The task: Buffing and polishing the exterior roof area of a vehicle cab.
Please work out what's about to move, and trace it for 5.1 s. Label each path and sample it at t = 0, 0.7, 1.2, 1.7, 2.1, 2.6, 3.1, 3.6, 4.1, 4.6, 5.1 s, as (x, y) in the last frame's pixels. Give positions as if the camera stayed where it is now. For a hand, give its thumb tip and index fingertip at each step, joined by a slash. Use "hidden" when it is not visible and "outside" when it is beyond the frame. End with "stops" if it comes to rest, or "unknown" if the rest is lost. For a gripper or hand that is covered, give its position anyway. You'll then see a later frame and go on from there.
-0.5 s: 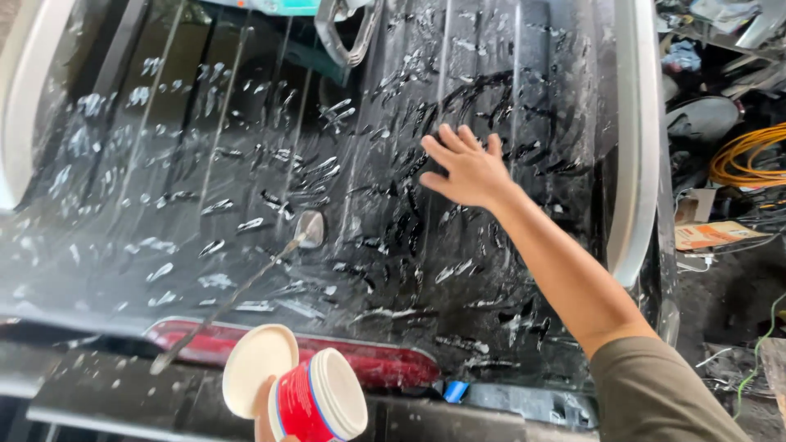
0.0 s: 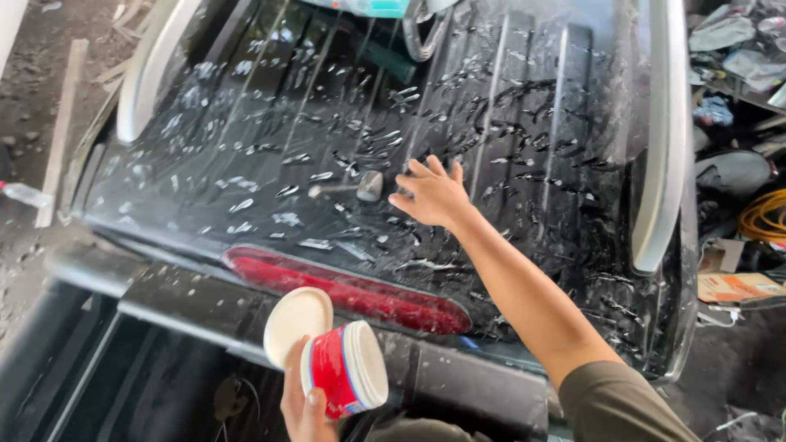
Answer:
red and white polishing compound tub: (344, 370) (369, 432) outside outside outside outside outside outside outside outside outside
white round tub lid: (297, 324) (425, 425) outside outside outside outside outside outside outside outside outside
blue spray bottle: (474, 398) (474, 398) (474, 398) (474, 398) (474, 398) (600, 398) outside outside outside outside outside
left hand: (311, 390)/(305, 339) (325, 389)/(383, 389) outside outside outside unknown
right hand: (397, 203)/(402, 181) outside/(428, 367) outside outside outside (591, 384)/(602, 381) outside outside outside outside outside

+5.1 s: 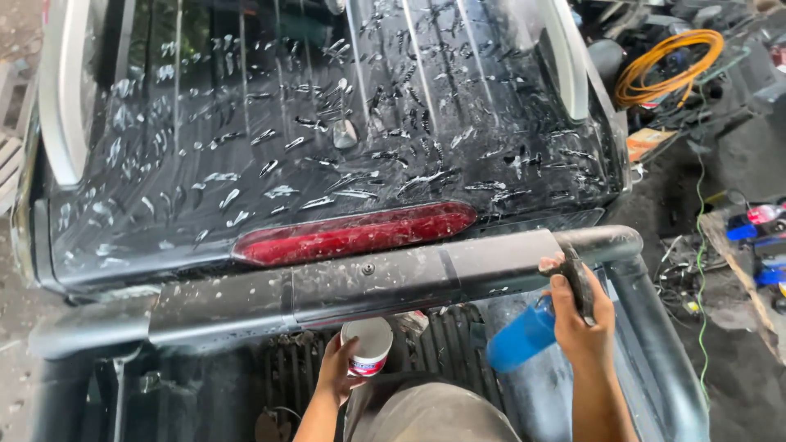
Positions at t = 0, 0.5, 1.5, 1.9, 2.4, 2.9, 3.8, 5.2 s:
red and white polishing compound tub: (366, 352) (366, 352) (416, 353) (420, 357) (395, 381) (348, 417) (323, 432) (535, 432)
white round tub lid: (367, 336) (369, 339) (419, 340) (424, 347) (396, 370) (347, 404) (324, 419) outside
blue spray bottle: (528, 331) (540, 329) (610, 413) (590, 409) (549, 387) (512, 378) (475, 408) outside
left hand: (355, 339)/(348, 332) (357, 336)/(346, 328) (413, 342)/(396, 330) (418, 351)/(397, 337) (391, 375)/(366, 365) (339, 410)/(318, 405) (315, 424)/(293, 422) outside/(541, 399)
right hand: (560, 278)/(558, 259) (578, 270)/(577, 251) (690, 364)/(689, 345) (642, 369)/(636, 349) (551, 353)/(542, 336) (493, 337)/(486, 323) (416, 399)/(405, 371) outside

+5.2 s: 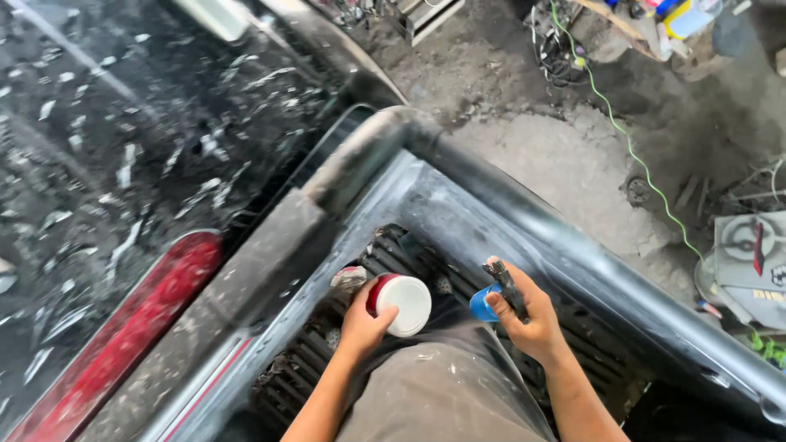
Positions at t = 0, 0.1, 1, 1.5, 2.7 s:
red and white polishing compound tub: (394, 303) (414, 288) (464, 272) (462, 265) (448, 181)
white round tub lid: (404, 306) (422, 292) (470, 276) (467, 269) (443, 180)
blue spray bottle: (490, 301) (508, 292) (568, 266) (515, 246) (519, 202)
left hand: (395, 311)/(376, 281) (414, 293)/(397, 264) (467, 277)/(451, 262) (470, 271)/(454, 258) (454, 271)/(447, 264)
right hand: (490, 297)/(495, 267) (510, 282)/(517, 254) (580, 256)/(591, 255) (526, 255)/(531, 247) (561, 280)/(562, 277)

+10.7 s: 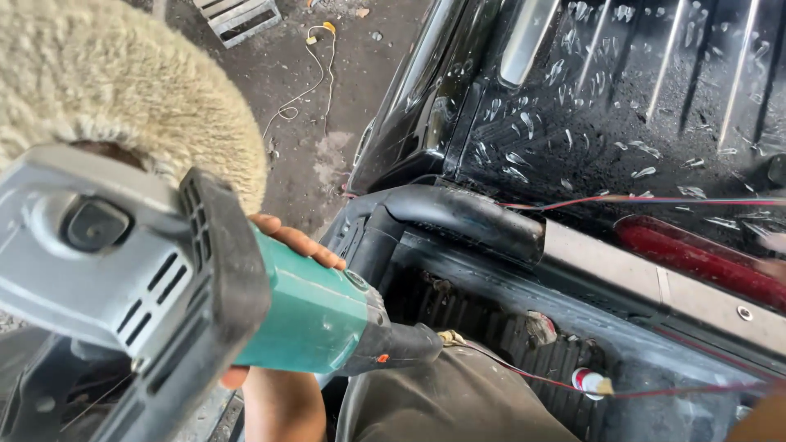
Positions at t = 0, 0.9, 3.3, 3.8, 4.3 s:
teal rotary polisher with wool pad: (215, 276) (371, 255) hidden hidden (294, 381)
red and blue power cord: (663, 392) (606, 282) (349, 357) (514, 235) (601, 307)
left hand: (233, 393)/(262, 224) (359, 358)/(416, 232) unknown
right hand: (730, 259)/(726, 244) (632, 312)/(641, 293) (312, 301)/(293, 291) (566, 259)/(567, 249) (744, 412)/(742, 405)

